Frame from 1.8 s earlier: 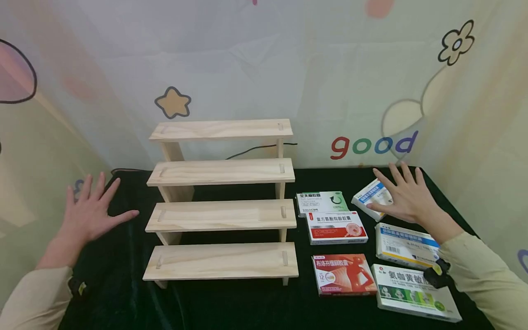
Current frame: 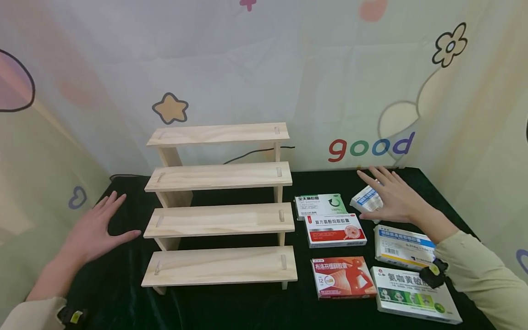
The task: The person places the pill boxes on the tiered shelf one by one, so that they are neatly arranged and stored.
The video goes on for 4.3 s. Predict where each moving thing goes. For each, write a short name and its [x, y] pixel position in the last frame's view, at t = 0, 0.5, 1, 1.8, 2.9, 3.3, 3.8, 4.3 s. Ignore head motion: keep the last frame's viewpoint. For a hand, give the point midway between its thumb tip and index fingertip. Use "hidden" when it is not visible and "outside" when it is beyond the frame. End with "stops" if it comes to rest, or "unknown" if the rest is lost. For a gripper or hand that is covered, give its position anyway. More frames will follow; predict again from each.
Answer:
left hand: [144, 209] [144, 220] [151, 233] [162, 249] [166, 255] stops
right hand: [355, 191] [350, 197] [346, 203] [344, 212] [343, 223] [343, 226] [344, 225] [346, 218]

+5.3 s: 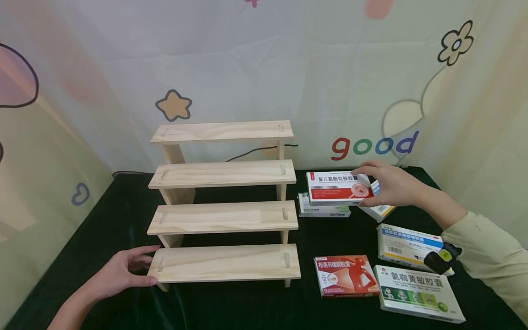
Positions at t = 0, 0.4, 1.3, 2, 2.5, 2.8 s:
white and red pill box: [340, 188] [340, 174] [328, 138] [303, 128] [284, 126] [273, 124]
right hand: [352, 187] [352, 174] [344, 142] [320, 132] [302, 130] [294, 130]

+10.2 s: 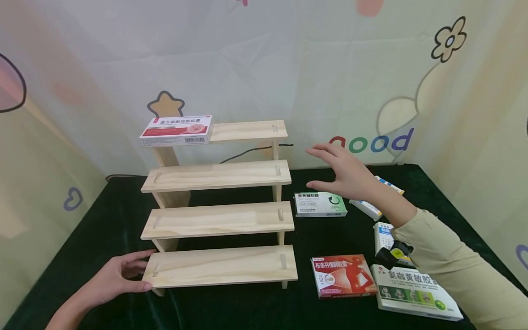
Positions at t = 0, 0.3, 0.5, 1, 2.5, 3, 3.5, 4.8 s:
red-orange pill box: [343, 275] [343, 275] [343, 275] [343, 275] [343, 275] [343, 274] [343, 275] [342, 261]
right hand: [307, 168] [314, 179] [320, 186] [331, 203] [344, 260] [344, 268] [345, 270] [346, 256]

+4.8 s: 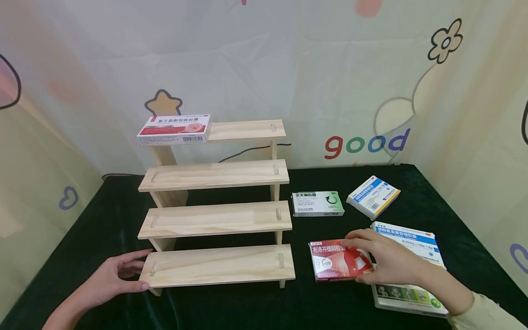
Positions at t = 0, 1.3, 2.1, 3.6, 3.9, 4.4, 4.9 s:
red-orange pill box: [341, 259] [327, 220] [324, 198] [302, 163] [295, 156] [282, 143] [269, 132]
right hand: [343, 255] [333, 217] [330, 198] [311, 166] [305, 158] [293, 147] [281, 138]

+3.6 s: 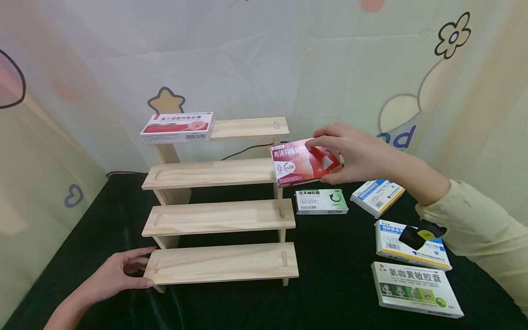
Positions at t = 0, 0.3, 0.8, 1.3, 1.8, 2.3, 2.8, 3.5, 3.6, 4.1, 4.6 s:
red-orange pill box: [305, 161] [299, 154] [285, 141] [273, 130] [259, 123] [256, 121] [251, 122] [248, 120] stops
right hand: [315, 164] [309, 156] [296, 145] [284, 136] [271, 130] [267, 127] [262, 128] [259, 126] stops

